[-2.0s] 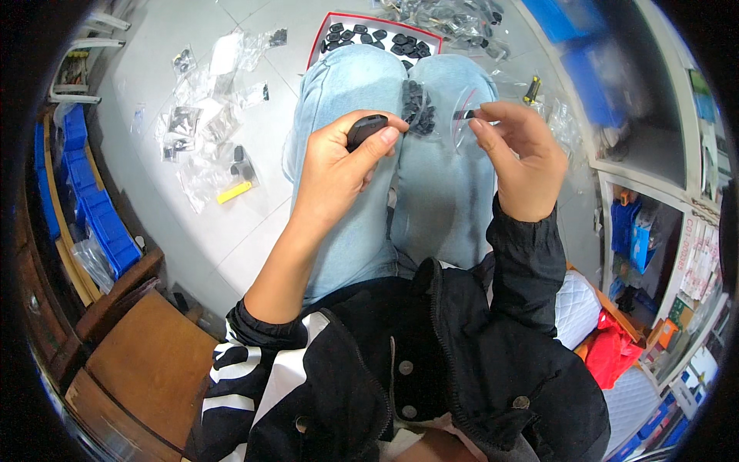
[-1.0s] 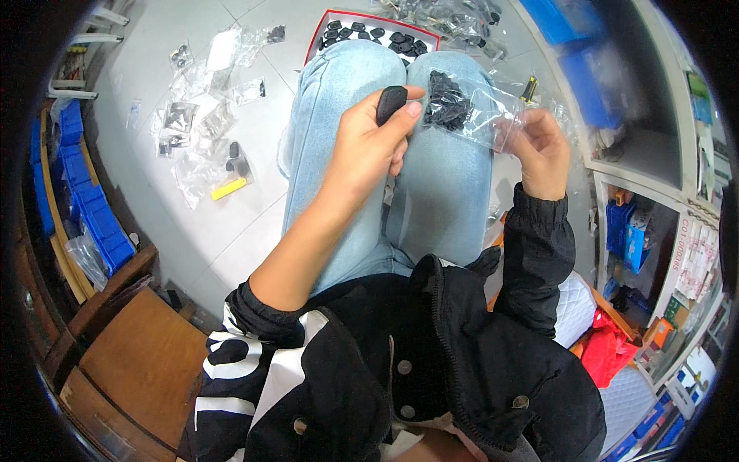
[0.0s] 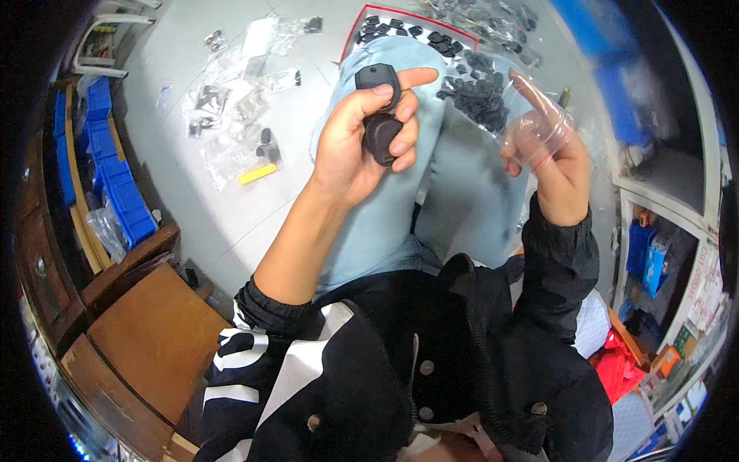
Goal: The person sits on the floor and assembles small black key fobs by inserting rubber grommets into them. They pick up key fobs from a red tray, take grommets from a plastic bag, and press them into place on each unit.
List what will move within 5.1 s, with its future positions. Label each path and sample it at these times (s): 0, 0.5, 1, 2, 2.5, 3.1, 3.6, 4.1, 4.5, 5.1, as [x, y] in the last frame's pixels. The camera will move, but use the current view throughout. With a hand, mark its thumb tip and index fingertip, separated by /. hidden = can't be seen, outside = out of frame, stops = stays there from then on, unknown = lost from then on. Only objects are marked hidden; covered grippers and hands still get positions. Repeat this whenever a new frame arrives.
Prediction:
black key fob shell: [378, 83] [396, 93] [458, 155] [455, 100] [450, 98] [452, 101] [447, 102] [409, 126] [395, 100] [408, 118]
black key fob shell: [382, 137] [387, 133] [474, 176] [442, 144] [437, 148] [443, 143] [435, 162] [412, 170] [393, 177] [402, 187]
clear zip bag of black grommets: [499, 106] [490, 113] [522, 158] [525, 146] [522, 145] [522, 140] [535, 130] [523, 125] [519, 130] [529, 133]
left hand: [386, 85]/[428, 74] [393, 74]/[434, 82] [470, 173]/[499, 147] [464, 103]/[488, 104] [482, 110]/[486, 100] [494, 108]/[488, 101] [506, 131]/[499, 116] [472, 144]/[465, 84] [458, 115]/[466, 90] [465, 133]/[471, 81]
right hand: [518, 133]/[508, 87] [521, 133]/[505, 99] [536, 168]/[527, 136] [539, 164]/[534, 134] [540, 164]/[532, 138] [540, 152]/[529, 122] [565, 133]/[544, 88] [568, 136]/[542, 78] [564, 150]/[522, 97] [581, 140]/[560, 89]

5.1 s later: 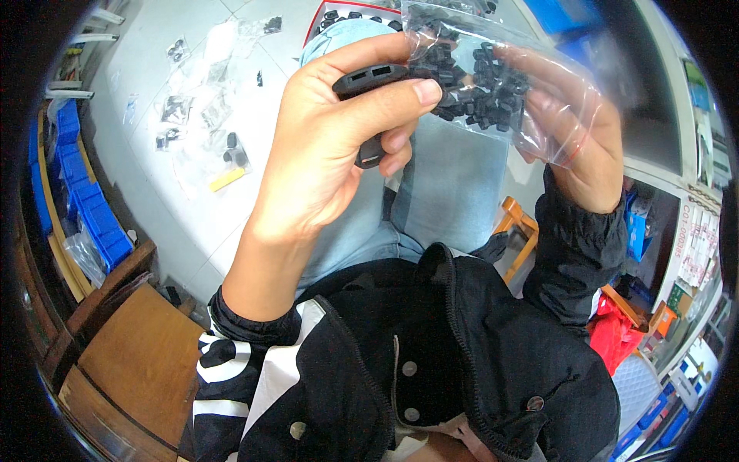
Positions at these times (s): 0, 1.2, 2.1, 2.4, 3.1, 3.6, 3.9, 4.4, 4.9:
black key fob shell: [369, 82] [375, 81] [380, 84] [376, 82] [386, 90] [374, 82] [383, 84] [419, 97] [446, 100]
black key fob shell: [369, 152] [383, 162] [392, 170] [385, 161] [400, 172] [390, 150] [389, 155] [394, 162] hidden
clear zip bag of black grommets: [494, 83] [487, 88] [484, 97] [489, 94] [489, 85] [500, 90] [508, 88] [498, 101] [503, 115]
left hand: [428, 86]/[430, 43] [451, 118]/[444, 72] [459, 124]/[450, 106] [448, 109]/[440, 94] [462, 113]/[452, 98] [434, 79]/[438, 76] [445, 92]/[443, 81] [458, 111]/[450, 104] [477, 112]/[470, 108]
right hand: [549, 88]/[521, 45] [534, 101]/[487, 69] [537, 107]/[498, 76] [536, 104]/[503, 70] [580, 90]/[550, 66] [585, 93]/[557, 80] [593, 97]/[565, 84] [566, 97]/[538, 94] [537, 109]/[519, 110]

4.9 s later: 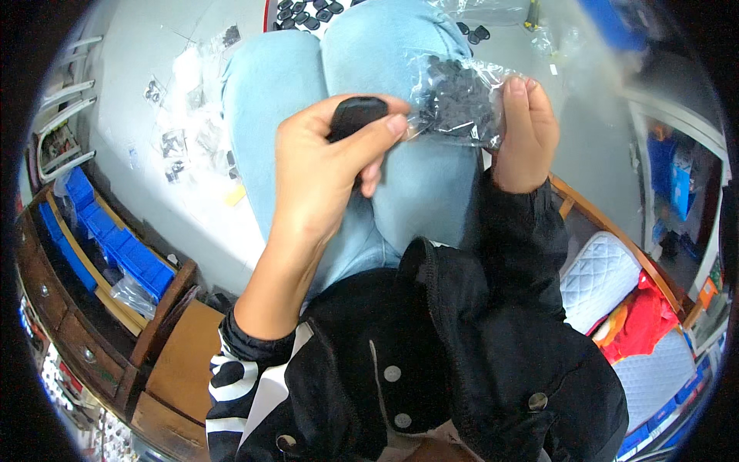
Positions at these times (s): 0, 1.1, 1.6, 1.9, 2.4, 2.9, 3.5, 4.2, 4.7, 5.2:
black key fob shell: [357, 117] [366, 146] [345, 117] [350, 113] [301, 122] [313, 134] [306, 146] [298, 148] [335, 145] [345, 148]
black key fob shell: hidden hidden hidden hidden [314, 190] [325, 201] [316, 212] [315, 214] hidden hidden
clear zip bag of black grommets: [460, 100] [430, 87] [428, 89] [430, 92] [399, 95] [397, 110] [387, 128] [377, 128] [398, 134] [419, 124]
left hand: [404, 119]/[401, 109] [386, 147]/[390, 90] [403, 125]/[381, 123] [408, 120]/[383, 138] [353, 120]/[338, 146] [361, 136]/[335, 166] [354, 154]/[336, 176] [346, 156]/[342, 168] [378, 155]/[374, 160] [389, 152]/[383, 159]
right hand: [519, 73]/[494, 77] [504, 67]/[477, 62] [502, 66]/[478, 64] [506, 71]/[481, 65] [511, 60]/[458, 54] [509, 91]/[472, 71] [465, 135]/[472, 126] [471, 158]/[461, 111] [447, 160]/[462, 143] [473, 151]/[492, 145]

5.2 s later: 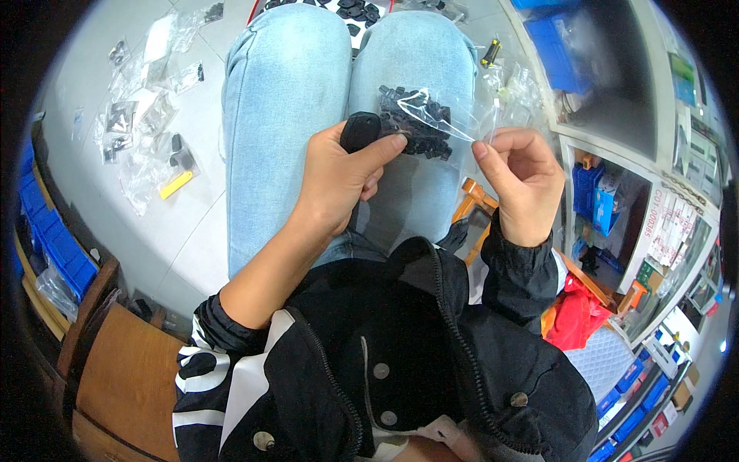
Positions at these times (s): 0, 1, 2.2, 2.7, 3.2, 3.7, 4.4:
right hand: [476, 150]/[489, 149] [497, 148]/[486, 98] [460, 154]/[460, 130] [465, 154]/[464, 133] [486, 149]/[463, 132] [466, 150]/[442, 130] [430, 148]/[424, 125]

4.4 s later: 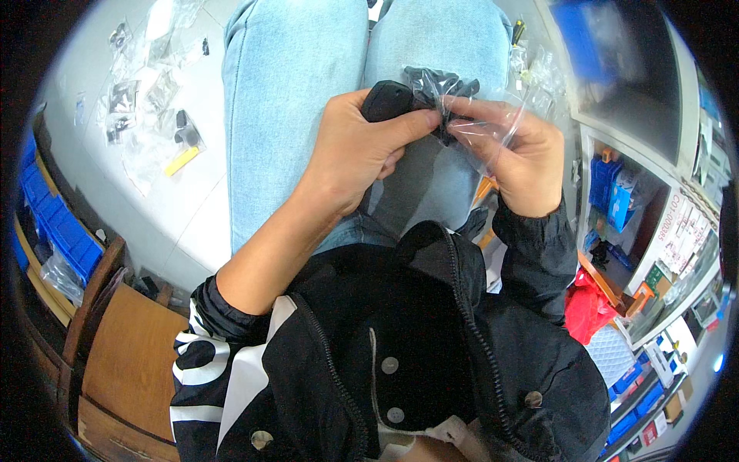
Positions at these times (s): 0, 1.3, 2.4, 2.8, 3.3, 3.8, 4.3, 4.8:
black key fob shell: [387, 100] [284, 87] [352, 148] [269, 147] [214, 140] [218, 139] [254, 156] [269, 152]
black key fob shell: hidden hidden [308, 187] [231, 189] [200, 196] [239, 260] [220, 197] [233, 195]
clear zip bag of black grommets: [462, 111] [416, 37] stops
small black rubber grommet: hidden hidden [471, 144] [340, 148] [299, 136] [307, 171] [308, 150] [318, 144]
left hand: [433, 119]/[422, 125] [311, 64]/[321, 38] [375, 175]/[398, 139] [301, 175]/[323, 114] [264, 154]/[271, 117] [252, 162]/[292, 139] [311, 190]/[310, 132] [327, 184]/[326, 125]
right hand: [454, 132]/[449, 106] [432, 59]/[427, 52] [491, 158]/[480, 118] [369, 172]/[357, 115] [331, 154]/[333, 79] [352, 170]/[327, 155] [348, 158]/[339, 116] [353, 157]/[354, 129]

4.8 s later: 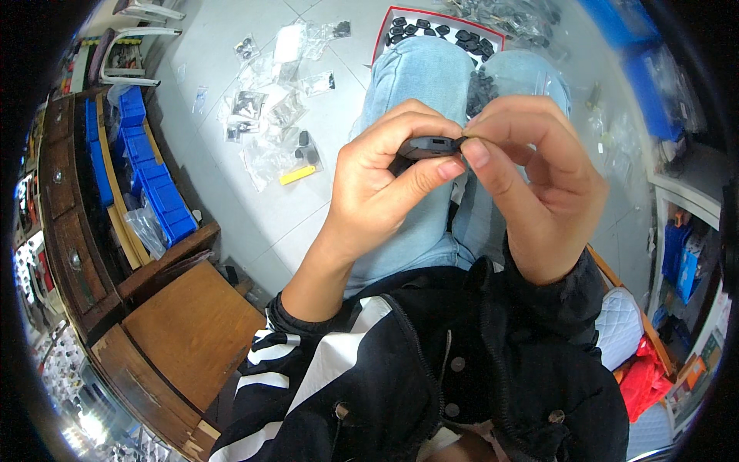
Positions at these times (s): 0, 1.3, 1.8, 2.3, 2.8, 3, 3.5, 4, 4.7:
black key fob shell: [427, 147] [421, 144] [431, 141] [431, 137] [439, 141] [447, 145] [447, 141] [449, 138] [444, 146]
black key fob shell: [400, 166] [395, 164] [403, 166] [401, 163] [411, 165] [418, 167] [418, 165] [424, 192] [421, 181]
small black rubber grommet: [461, 141] [474, 148] [462, 128] [464, 128] [471, 137] [477, 143] [481, 142] hidden hidden
left hand: [459, 169]/[459, 140] [453, 161]/[457, 134] [460, 164]/[466, 145] [461, 158]/[467, 140] [468, 161]/[473, 148] [476, 167]/[476, 154] [473, 164]/[469, 153] [417, 112]/[458, 155] [420, 96]/[473, 158]
right hand: [477, 150]/[478, 136] [485, 160]/[477, 128] [479, 132]/[474, 125] [480, 133]/[479, 124] [487, 144]/[488, 132] [495, 155]/[495, 140] [497, 146]/[488, 135] [500, 141]/[467, 113] [458, 156]/[473, 139]

